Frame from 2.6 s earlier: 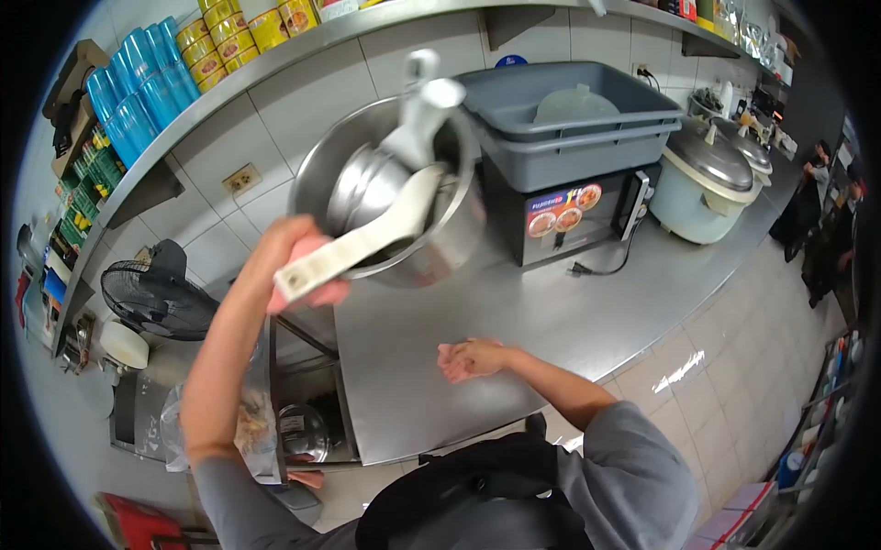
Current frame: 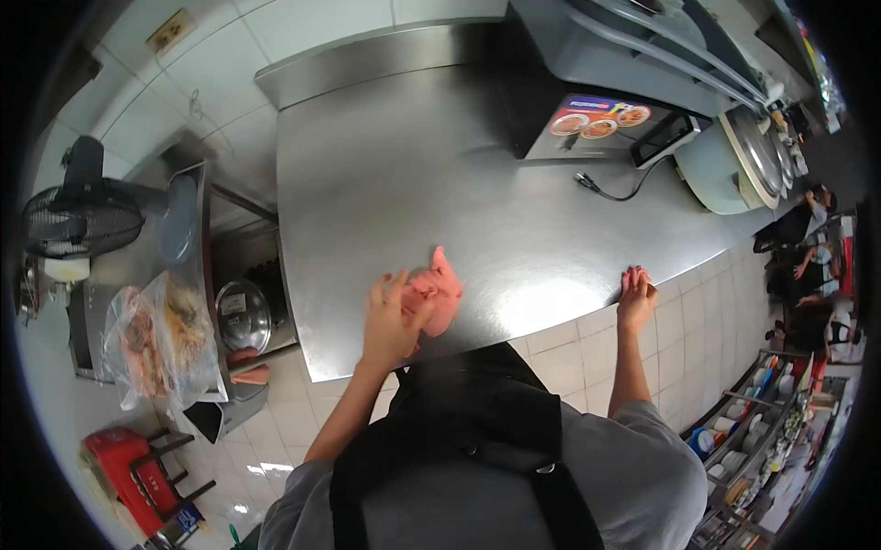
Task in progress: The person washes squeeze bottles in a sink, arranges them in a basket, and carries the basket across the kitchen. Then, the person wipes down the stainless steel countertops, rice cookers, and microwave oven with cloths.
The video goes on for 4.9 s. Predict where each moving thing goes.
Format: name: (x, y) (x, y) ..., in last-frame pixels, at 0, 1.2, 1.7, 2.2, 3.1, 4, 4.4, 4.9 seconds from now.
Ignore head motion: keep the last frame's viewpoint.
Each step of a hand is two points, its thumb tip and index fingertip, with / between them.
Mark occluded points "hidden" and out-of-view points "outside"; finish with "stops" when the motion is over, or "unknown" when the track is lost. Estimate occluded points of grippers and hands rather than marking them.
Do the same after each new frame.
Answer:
black microwave oven: (595, 117) (616, 130) (649, 119) (649, 119) (649, 119) (649, 119) (649, 119) (607, 119)
stacked gray plastic tubs: (640, 48) (622, 46) stops
translucent domed lid: hidden (677, 32) (697, 37) stops
pink cloth: (435, 294) (487, 284) stops
pink cloth: (635, 279) (688, 151) (632, 150) (580, 134) (613, 147) (574, 132) (532, 160) (687, 173)
left hand: (426, 302)/(405, 272) (514, 86)/(507, 100) (532, 59)/(525, 65) (542, 63)/(540, 71) (531, 71)/(535, 75) (556, 40)/(530, 40) (533, 61)/(524, 65) (513, 102)/(512, 112)
right hand: (642, 274)/(642, 269) (711, 148)/(706, 140) (631, 139)/(642, 138) (572, 131)/(593, 123) (622, 137)/(631, 137) (560, 141)/(563, 132) (513, 161)/(516, 145) (698, 168)/(690, 162)

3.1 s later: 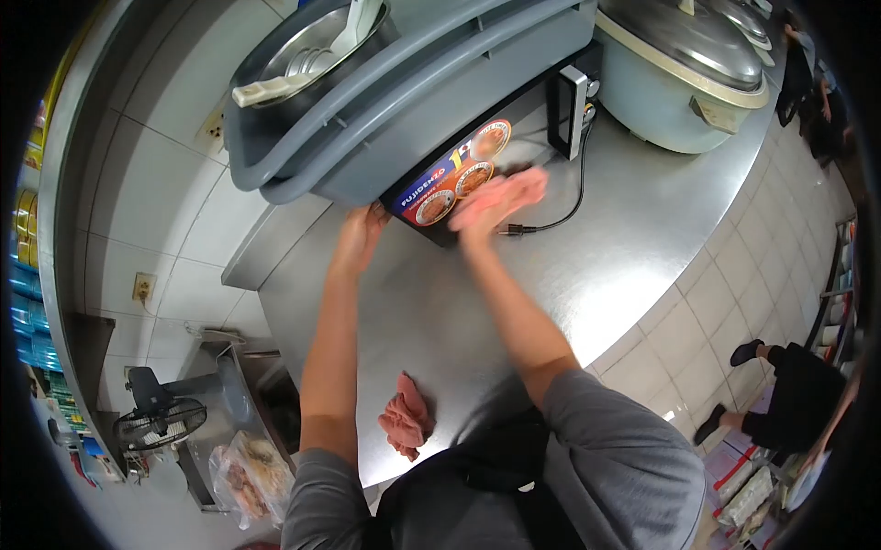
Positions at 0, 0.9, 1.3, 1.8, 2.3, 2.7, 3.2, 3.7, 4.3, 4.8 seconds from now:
steel pot with white ladles and utensils: (314, 58) (314, 58) (314, 58) (314, 58) (315, 64) (301, 79) (172, 263) (159, 250) stops
black microwave oven: (489, 162) (489, 162) (489, 162) (490, 159) (497, 160) (495, 165) (352, 288) (309, 286) stops
stacked gray plastic tubs: (413, 85) (413, 85) (413, 85) (413, 85) (423, 69) (399, 58) (244, 211) (234, 222) stops
translucent domed lid: outside outside outside outside outside (435, 1) (259, 144) (247, 143) stops
pink cloth: (406, 415) (406, 415) (406, 415) (406, 415) (406, 415) (406, 415) (406, 415) (406, 415) (429, 382) (432, 387)
pink cloth: (501, 198) (424, 236) (437, 257) (622, 150) (601, 118) (591, 121) (466, 203) (446, 180) (594, 398) (392, 253)
left hand: (364, 191)/(380, 180) (310, 197)/(327, 178) (341, 198)/(361, 183) (399, 203)/(413, 204) (394, 205)/(419, 195) (388, 235)/(404, 225) (294, 333)/(304, 318) (271, 321)/(282, 311) (427, 386)/(425, 371) (325, 237)/(355, 226)
right hand: (501, 181)/(520, 165) (415, 256)/(411, 246) (418, 271)/(412, 254) (632, 135)/(619, 133) (608, 78)/(597, 79) (595, 90)/(588, 89) (470, 176)/(464, 164) (447, 148)/(437, 140) (589, 381)/(575, 377) (396, 256)/(396, 238)

